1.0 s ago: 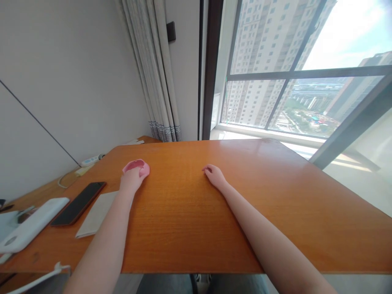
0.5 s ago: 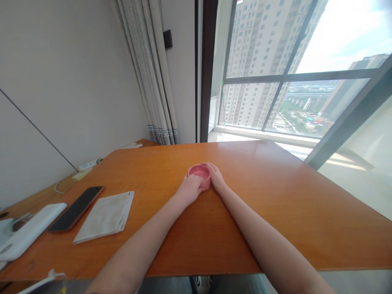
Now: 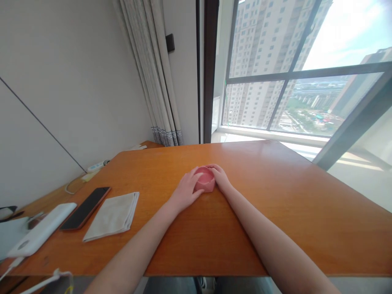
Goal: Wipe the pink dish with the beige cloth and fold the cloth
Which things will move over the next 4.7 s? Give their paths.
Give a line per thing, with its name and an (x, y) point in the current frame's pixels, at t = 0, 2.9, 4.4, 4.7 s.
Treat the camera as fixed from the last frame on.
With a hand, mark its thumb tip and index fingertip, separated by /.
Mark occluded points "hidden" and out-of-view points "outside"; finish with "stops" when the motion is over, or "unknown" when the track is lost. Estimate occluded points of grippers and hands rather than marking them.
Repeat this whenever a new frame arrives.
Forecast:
pink dish: (205, 179) (193, 165) (189, 167) (189, 167)
beige cloth: (114, 215) (198, 171) stops
left hand: (200, 190)/(201, 176) (191, 170)/(189, 167) (188, 171)/(185, 165) (190, 171)/(182, 167)
right hand: (210, 169)/(206, 168) (194, 179)/(192, 178) stops

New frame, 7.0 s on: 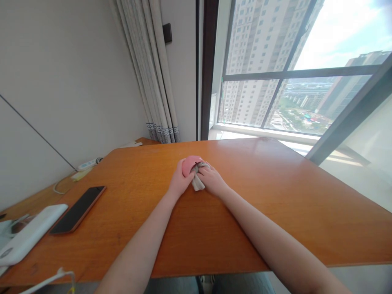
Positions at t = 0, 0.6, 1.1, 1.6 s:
beige cloth: (197, 176) (197, 173) (195, 176) (205, 171)
left hand: (194, 172)/(189, 159) (191, 166)/(186, 163) (191, 168)/(180, 157) (184, 165)/(183, 163)
right hand: (198, 177)/(197, 178) (197, 177)/(196, 178) (197, 177)/(196, 179) (204, 173)/(200, 164)

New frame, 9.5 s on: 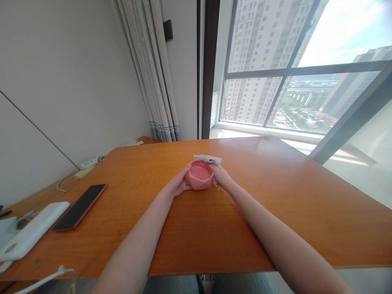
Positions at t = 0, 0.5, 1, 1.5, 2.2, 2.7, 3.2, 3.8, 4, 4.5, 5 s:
pink dish: (200, 175) (200, 171) (197, 167) (197, 172) (188, 168) (198, 173) (202, 172) (203, 170) (201, 176) (203, 173) (197, 168)
beige cloth: (210, 160) (212, 158) (213, 161) (212, 161) (205, 167) (211, 161) (214, 157) (216, 160) (211, 160) (213, 159) (213, 163)
left hand: (192, 165)/(198, 166) (191, 164)/(199, 163) (189, 162)/(193, 161) (193, 166)/(193, 163) (181, 165)/(184, 164) (190, 168)/(193, 167) (195, 169)/(197, 167) (193, 166)/(196, 169) (192, 166)/(197, 170) (195, 167)/(199, 167) (191, 167)/(189, 163)
right hand: (206, 161)/(202, 157) (208, 159)/(204, 154) (206, 162)/(205, 156) (208, 161)/(203, 161) (202, 164)/(199, 164) (209, 163)/(207, 162) (212, 161)/(212, 158) (213, 161)/(211, 161) stops

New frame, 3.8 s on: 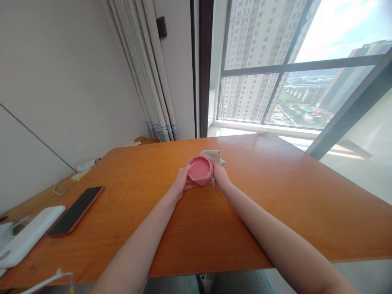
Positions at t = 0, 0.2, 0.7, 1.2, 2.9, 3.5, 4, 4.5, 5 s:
pink dish: (200, 170) (198, 175) (200, 173) (194, 168) (236, 152) (257, 158) stops
beige cloth: (214, 158) (209, 159) (211, 158) (211, 162) (194, 178) (194, 179) (196, 179) (192, 173) (193, 171)
left hand: (191, 166)/(193, 168) (189, 166)/(195, 169) (192, 166)/(197, 167) (189, 167)/(187, 162) (208, 192)/(206, 185) (204, 187)/(203, 188) (198, 173)/(195, 177) (158, 164)/(150, 161) (197, 184)/(197, 176)
right hand: (211, 160)/(208, 159) (208, 161)/(205, 161) (210, 160)/(207, 161) (208, 161)/(206, 160) (246, 150)/(243, 146) (269, 156)/(268, 155) (263, 151)/(271, 143) (205, 180)/(203, 172) (208, 182)/(205, 179)

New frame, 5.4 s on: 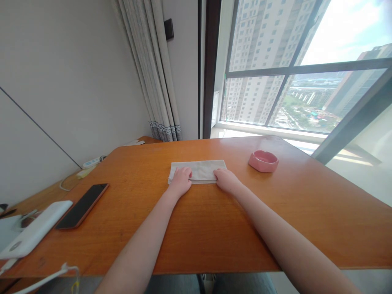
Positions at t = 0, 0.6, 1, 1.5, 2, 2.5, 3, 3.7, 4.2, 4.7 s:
beige cloth: (198, 171) (198, 173) (200, 174) (202, 179) (204, 181) (200, 180) (191, 176) (189, 175) (192, 176) (194, 177)
left hand: (186, 181)/(192, 179) (177, 183)/(179, 182) (203, 181)/(204, 173) (202, 179)/(198, 171) (194, 177)/(190, 169) (184, 179)/(178, 178) (166, 175)/(163, 169) (199, 180)/(204, 175) (202, 181)/(208, 177) (198, 174)/(201, 173)
right hand: (220, 179)/(216, 180) (213, 180)/(217, 183) (204, 180)/(204, 171) (204, 177)/(207, 177) (209, 175)/(214, 166) (214, 170)/(221, 164) (208, 174)/(211, 166) (198, 185)/(202, 171) (202, 188)/(205, 174) (202, 190)/(205, 172)

